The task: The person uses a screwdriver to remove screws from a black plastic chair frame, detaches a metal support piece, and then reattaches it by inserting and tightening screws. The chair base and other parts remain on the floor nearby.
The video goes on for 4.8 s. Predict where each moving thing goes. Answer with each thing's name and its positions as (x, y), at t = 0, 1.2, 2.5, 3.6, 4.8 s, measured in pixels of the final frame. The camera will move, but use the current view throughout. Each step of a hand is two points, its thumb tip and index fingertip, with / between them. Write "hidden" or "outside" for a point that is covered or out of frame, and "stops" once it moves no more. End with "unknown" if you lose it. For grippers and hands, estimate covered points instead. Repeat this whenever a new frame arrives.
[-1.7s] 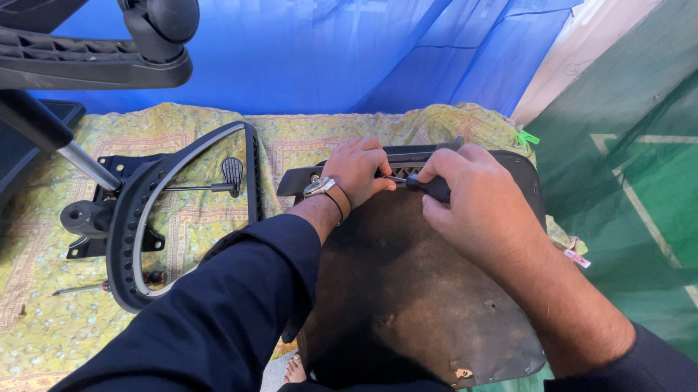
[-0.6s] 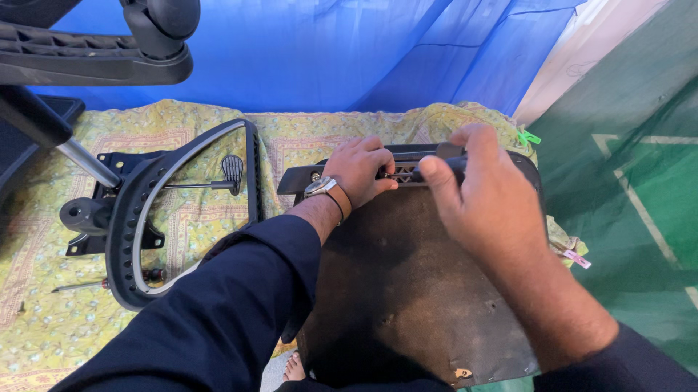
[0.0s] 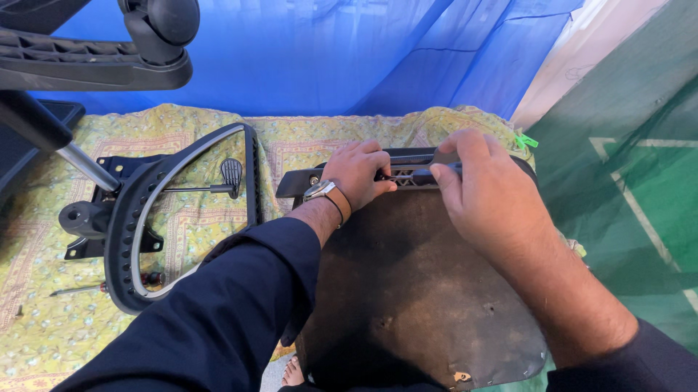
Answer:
left hand: (393, 189)/(382, 175) (393, 189)/(388, 178) (389, 191)/(395, 181) (391, 197)/(396, 186) (390, 202)/(394, 186)
right hand: (436, 172)/(453, 143) (419, 168)/(437, 142) (437, 171)/(461, 163) (423, 169)/(440, 145) (422, 153)/(446, 130)

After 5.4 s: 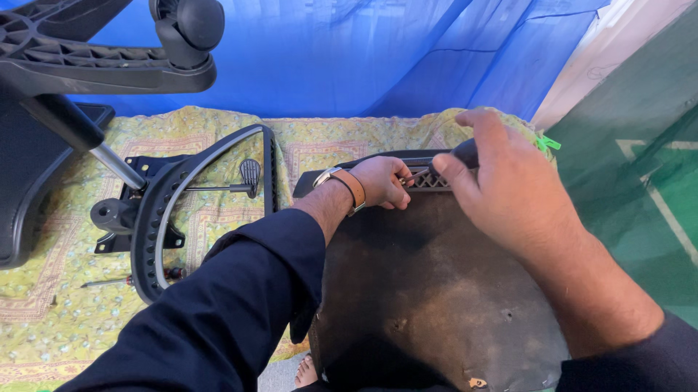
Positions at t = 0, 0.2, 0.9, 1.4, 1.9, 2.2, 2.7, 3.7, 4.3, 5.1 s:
black-handled screwdriver: (447, 162) (443, 166) (441, 167) (442, 166) (443, 169) (442, 173) (447, 159) (440, 168) (439, 171) (444, 176)
left hand: (407, 202)/(409, 188) (406, 202)/(409, 187) (404, 193)/(409, 185) (404, 198)/(409, 186) (405, 203)/(410, 187) (405, 201)/(410, 185) (405, 196)/(409, 186) (403, 196)/(408, 186) (405, 200)/(409, 186) (403, 181)/(408, 187)
right hand: (446, 158)/(466, 115) (451, 162)/(457, 129) (445, 153)/(476, 130) (445, 153)/(473, 133) (449, 150)/(471, 114) (434, 168)/(455, 124) (436, 157)/(467, 116) (446, 159)/(459, 125) (446, 183)/(438, 144) (460, 155)/(483, 141)

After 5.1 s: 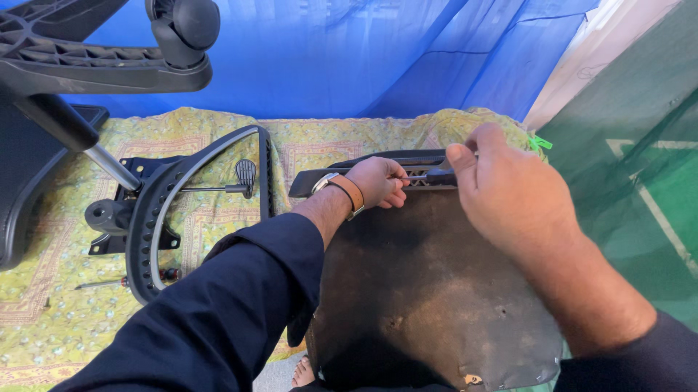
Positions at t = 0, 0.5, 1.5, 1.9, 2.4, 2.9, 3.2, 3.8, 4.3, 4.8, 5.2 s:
right hand: (456, 153)/(479, 140) (445, 154)/(464, 137) (435, 160)/(456, 138) (452, 168)/(449, 139) (440, 161)/(459, 127) (426, 176)/(459, 152) (446, 169)/(442, 139) (452, 170)/(448, 140) (434, 177)/(434, 134) (447, 172)/(446, 145) (450, 165)/(452, 126)

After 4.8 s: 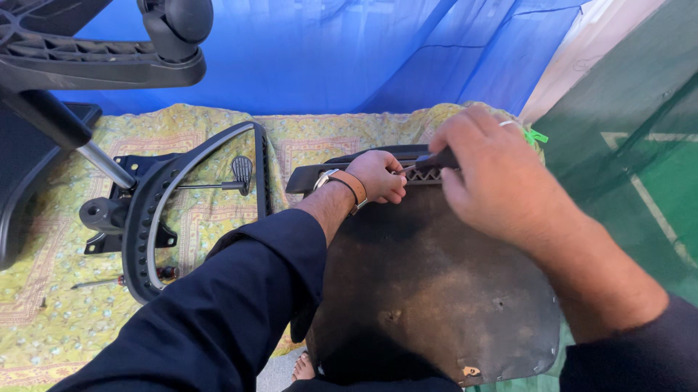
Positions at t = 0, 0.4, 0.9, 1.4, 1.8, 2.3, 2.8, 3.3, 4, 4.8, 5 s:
black-handled screwdriver: (434, 161) (434, 158) (430, 152) (384, 224) (446, 175) (455, 166) (449, 168) (449, 171) (481, 177) (463, 253) (472, 257)
small silver screw: (395, 173) (395, 174) (395, 174) (399, 175) (398, 175) (396, 178) (395, 178) (394, 179) (399, 192) (426, 250) (437, 245)
left hand: (405, 179)/(403, 180) (405, 179)/(402, 179) (403, 180)/(402, 180) (404, 179)/(403, 176) (403, 176)/(405, 180) (399, 188)/(404, 180) (399, 186)/(404, 182) (399, 184)/(404, 183) (403, 189)/(409, 191) (422, 249)/(432, 248) (436, 250)/(454, 241)
right hand: (445, 165)/(443, 137) (448, 158)/(449, 118) (441, 157)/(446, 106) (361, 225)/(371, 196) (428, 174)/(454, 159) (457, 168)/(496, 139) (445, 165)/(488, 150) (451, 163)/(494, 157) (477, 172)/(520, 160) (434, 256)/(436, 252) (439, 261)/(441, 257)

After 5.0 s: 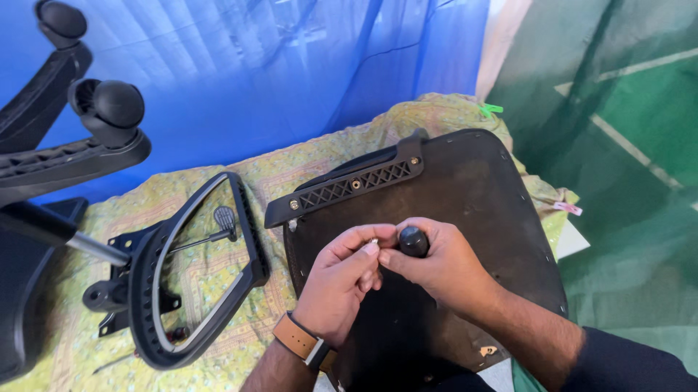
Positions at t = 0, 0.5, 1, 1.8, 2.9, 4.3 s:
black-handled screwdriver: (412, 243) (413, 274) (339, 303) outside (131, 381) (143, 363)
small silver screw: (374, 243) (361, 260) (263, 302) outside hidden hidden
left hand: (375, 248)/(389, 233) (363, 262)/(360, 254) (275, 303)/(272, 283) outside outside outside
right hand: (383, 256)/(386, 251) (374, 267)/(377, 259) (301, 295)/(294, 276) outside/(54, 390) (78, 387)/(89, 374) (101, 366)/(109, 355)

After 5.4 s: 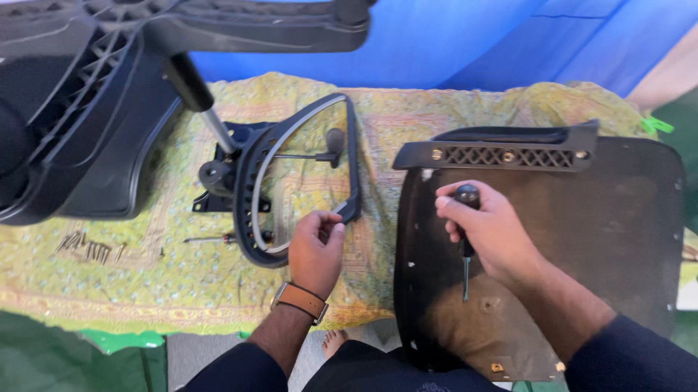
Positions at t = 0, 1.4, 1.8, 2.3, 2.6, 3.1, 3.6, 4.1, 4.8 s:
black-handled screwdriver: (467, 234) outside outside outside outside outside outside outside outside
left hand: (339, 225)/(335, 221) (613, 172)/(577, 144) (612, 170)/(574, 147) (615, 169)/(577, 147) (618, 170)/(578, 149) (621, 170)/(579, 147) (622, 170)/(579, 149) (619, 169)/(579, 145) (616, 173)/(575, 148)
right hand: (443, 201)/(442, 196) outside outside outside outside outside outside outside outside

